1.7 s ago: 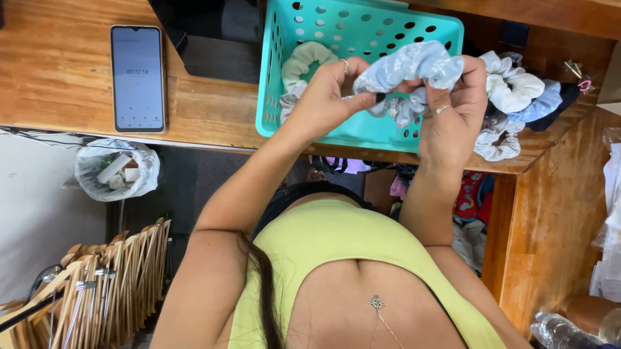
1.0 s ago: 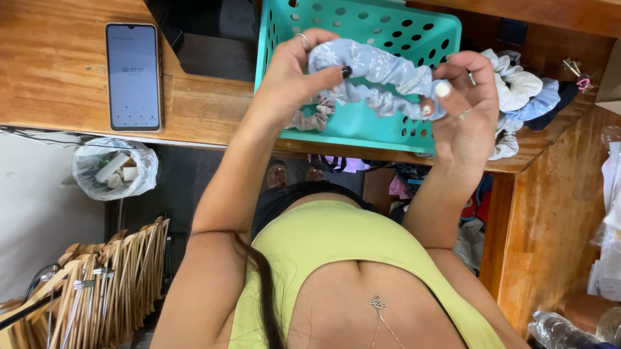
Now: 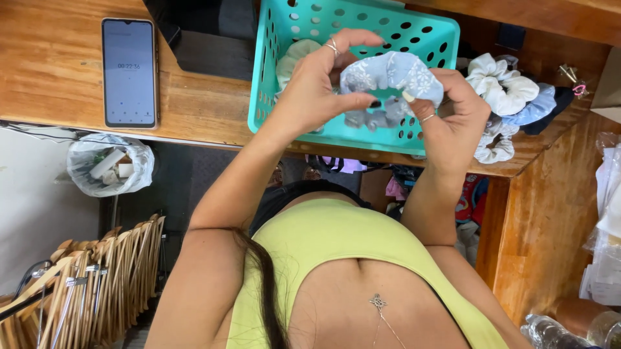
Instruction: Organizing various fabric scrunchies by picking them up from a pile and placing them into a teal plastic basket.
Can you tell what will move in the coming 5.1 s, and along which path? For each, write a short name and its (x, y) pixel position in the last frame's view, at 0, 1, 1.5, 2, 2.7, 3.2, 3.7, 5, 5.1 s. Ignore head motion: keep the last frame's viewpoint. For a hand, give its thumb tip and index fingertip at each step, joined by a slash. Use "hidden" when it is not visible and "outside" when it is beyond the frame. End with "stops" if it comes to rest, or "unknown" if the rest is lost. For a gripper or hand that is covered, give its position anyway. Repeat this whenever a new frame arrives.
light blue floral scrunchie: (390, 87) (517, 67) (545, 80) stops
pink floral scrunchie: (288, 101) (288, 101) (306, 112) (348, 84) (380, 98) (383, 96) (381, 93) (523, 82) (540, 79)
cream scrunchie: (296, 60) (296, 60) (296, 60) (296, 60) (296, 60) (296, 60) hidden (324, 80) (321, 81)
left hand: (374, 100)/(380, 45) (321, 113)/(337, 94) (302, 87)/(305, 96) (317, 75)/(340, 75) (365, 104)/(364, 69) (344, 76)/(353, 58) (341, 104)/(343, 71) (326, 100)/(331, 56) (301, 75)/(315, 64)
right hand: (412, 94)/(416, 78) (552, 78)/(586, 61) (552, 112)/(545, 111) (537, 96)/(591, 67) (395, 93)/(406, 80) (424, 80)/(433, 72) (434, 73)/(442, 71) (588, 75)/(577, 82) (599, 79)/(607, 80)

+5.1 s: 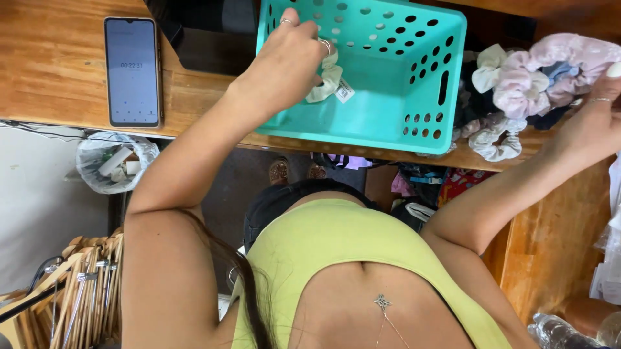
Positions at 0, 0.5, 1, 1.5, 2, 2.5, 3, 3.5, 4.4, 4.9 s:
pink floral scrunchie: (553, 74) (527, 85) (549, 87) stops
cream scrunchie: (325, 78) (325, 66) (365, 82) (394, 86) (396, 76) (416, 74) (418, 57) (394, 88) (457, 89) (620, 117)
left hand: (306, 71)/(320, 60) (311, 80)/(311, 71) (352, 78)/(345, 80) (369, 93)/(379, 61) (345, 65)/(338, 41) (371, 58)/(376, 56) (360, 50)/(362, 49) (392, 80)/(397, 50) (386, 82)/(410, 38) (363, 121)/(377, 94)
right hand: (616, 73)/outside (559, 92)/(561, 67) (457, 103)/(475, 53) (428, 84)/(431, 67) (485, 77)/(484, 62) (459, 75)/(467, 59) (479, 61)/(486, 50) (439, 58)/(453, 50) (519, 58)/(532, 56) outside

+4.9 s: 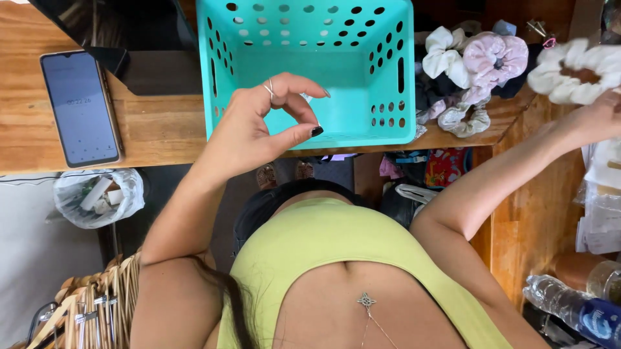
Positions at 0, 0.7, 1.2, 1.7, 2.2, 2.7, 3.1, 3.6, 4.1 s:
pink floral scrunchie: (495, 61) (495, 61) (490, 61) (429, 77) (349, 98) (340, 105) (329, 97) (339, 96) (335, 84)
cream scrunchie: (577, 73) (522, 104) stops
left hand: (315, 127)/(322, 98) (299, 117)/(306, 97) (303, 130)/(307, 113) (301, 115)/(296, 72) (331, 117)/(321, 62) (320, 88)/(325, 83) (296, 76)/(305, 78) (295, 81)/(298, 69) (296, 99)/(289, 71)
right hand: (614, 93)/outside (576, 77)/(598, 69) (462, 86)/(496, 76) unknown

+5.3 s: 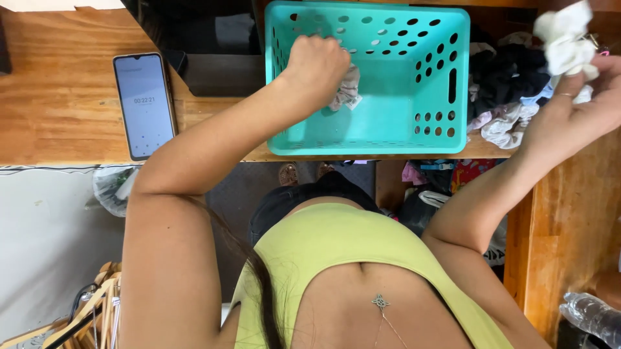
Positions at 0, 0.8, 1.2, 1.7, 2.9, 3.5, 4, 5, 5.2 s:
pink floral scrunchie: (343, 89) (367, 102) stops
off-white scrunchie: (568, 41) (415, 97) (432, 94) (436, 90) (417, 94) (394, 107) (348, 117) (329, 118) (346, 125)
black scrunchie: (514, 66) (514, 66) (514, 66) (514, 66) (514, 66) (514, 66) (514, 66) (545, 49) (532, 55)
left hand: (315, 74)/(327, 79) (393, 85)/(398, 72) (403, 104)/(411, 40) (365, 99)/(367, 66) (357, 80)/(372, 70) (365, 87)/(378, 81) (331, 102)/(357, 98) (298, 112)/(307, 123) (360, 139)/(376, 78)
right hand: (580, 67)/(585, 58) (435, 115)/(438, 73) (451, 94)/(449, 70) (493, 85)/(489, 64) (454, 96)/(474, 50) (420, 100)/(434, 69) (546, 67)/(573, 56) (571, 69)/(570, 58) (567, 62)/(570, 55)

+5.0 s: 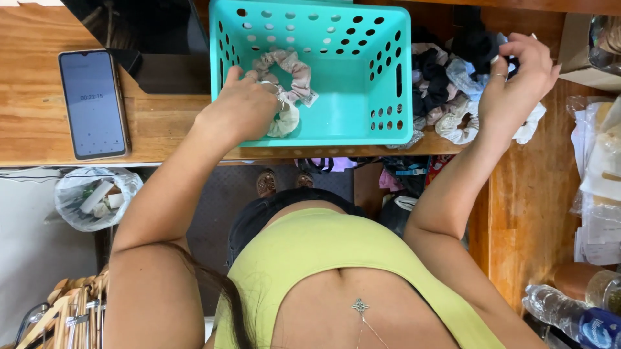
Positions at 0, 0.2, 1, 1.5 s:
off-white scrunchie: (279, 113) (292, 118) stops
black scrunchie: (475, 47) (453, 45) (329, 81) (337, 87)
left hand: (248, 108)/(260, 120) (307, 132)/(318, 72) (318, 64)/(317, 70) (295, 71)/(294, 54)
right hand: (500, 65)/(497, 54) (484, 52)/(486, 45) (344, 97)/(365, 53) (405, 74)/(414, 40)

